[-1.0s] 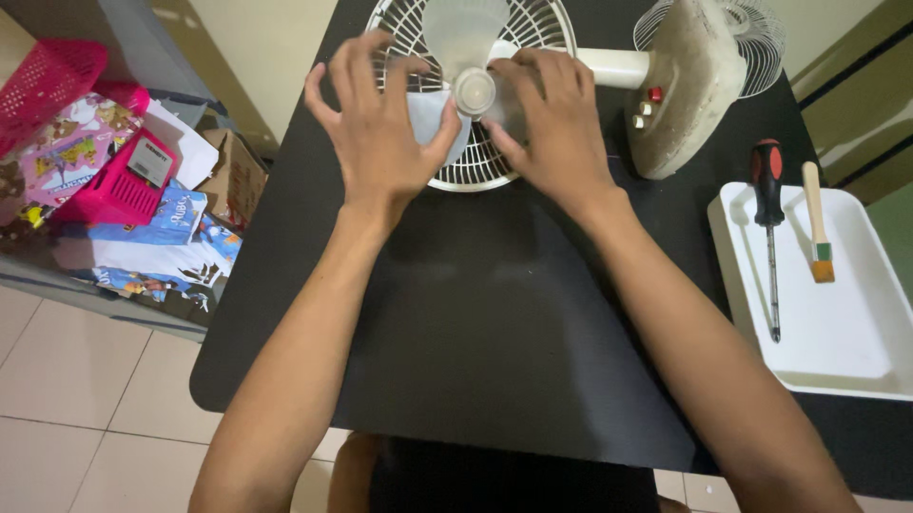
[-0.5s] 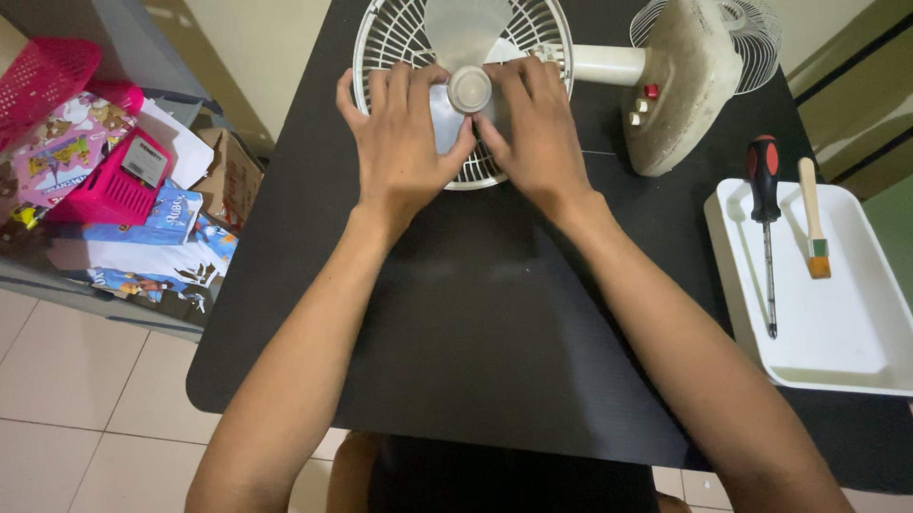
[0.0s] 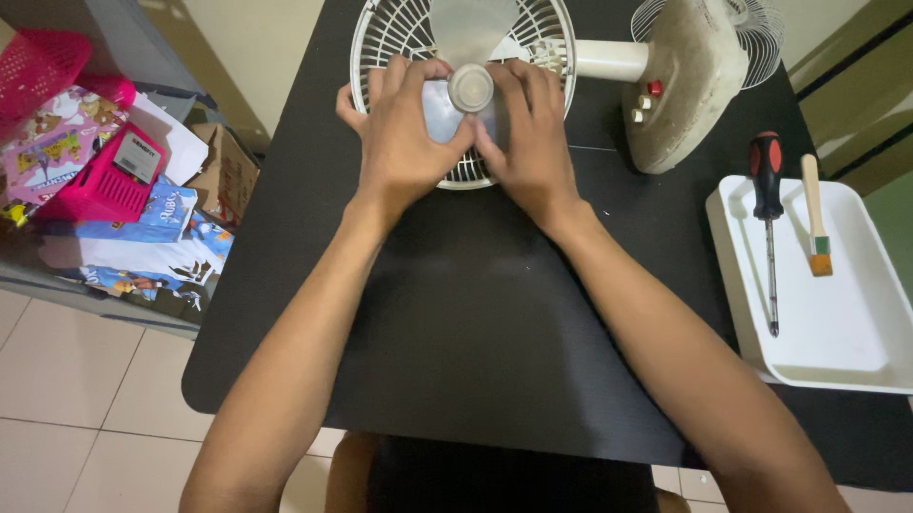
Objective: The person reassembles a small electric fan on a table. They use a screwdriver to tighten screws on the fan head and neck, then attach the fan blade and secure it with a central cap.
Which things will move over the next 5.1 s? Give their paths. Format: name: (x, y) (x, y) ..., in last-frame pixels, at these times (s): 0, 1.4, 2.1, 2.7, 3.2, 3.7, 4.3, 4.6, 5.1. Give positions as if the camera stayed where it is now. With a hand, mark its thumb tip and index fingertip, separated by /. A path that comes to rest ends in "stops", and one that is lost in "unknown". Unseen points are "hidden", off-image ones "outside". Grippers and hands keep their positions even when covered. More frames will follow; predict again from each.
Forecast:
left hand: (475, 122)/(446, 79) (492, 111)/(446, 76) (492, 112)/(449, 76) (491, 112)/(449, 77) (491, 111)/(450, 74) (492, 114)/(449, 72) (491, 106)/(450, 73) (490, 104)/(451, 73) (504, 103)/(442, 39)
right hand: (474, 127)/(492, 66) (482, 124)/(512, 62) (482, 124)/(513, 67) (483, 123)/(513, 66) (483, 123)/(512, 64) (483, 124)/(514, 63) (483, 123)/(514, 62) (484, 123)/(516, 57) (504, 109)/(553, 33)

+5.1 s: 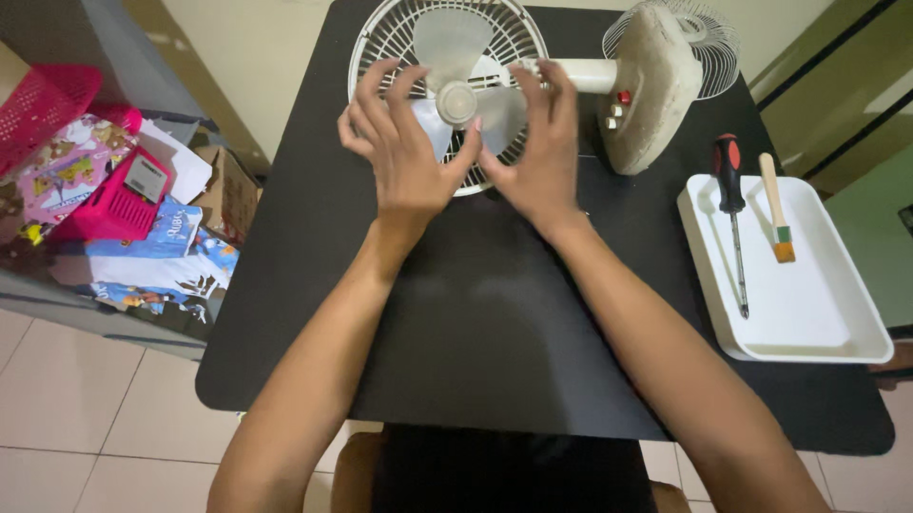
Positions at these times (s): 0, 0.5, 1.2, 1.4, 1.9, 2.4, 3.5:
small wooden-handled paintbrush: (776, 209) (772, 208) (768, 207) (805, 126) (530, 132) (511, 147) (753, 56)
left hand: (479, 129)/(420, 76) (588, 189)/(588, 164) (581, 206)/(588, 186) (552, 192)/(555, 170) (471, 155)/(451, 98) (455, 144)/(448, 93) (463, 145)/(454, 98)
right hand: (479, 135)/(518, 68) (708, 91)/(727, 81) (756, 194)/(772, 157) (803, 115)/(808, 114) (535, 152)/(528, 127) (513, 166)/(512, 141) (748, 66)/(751, 18)

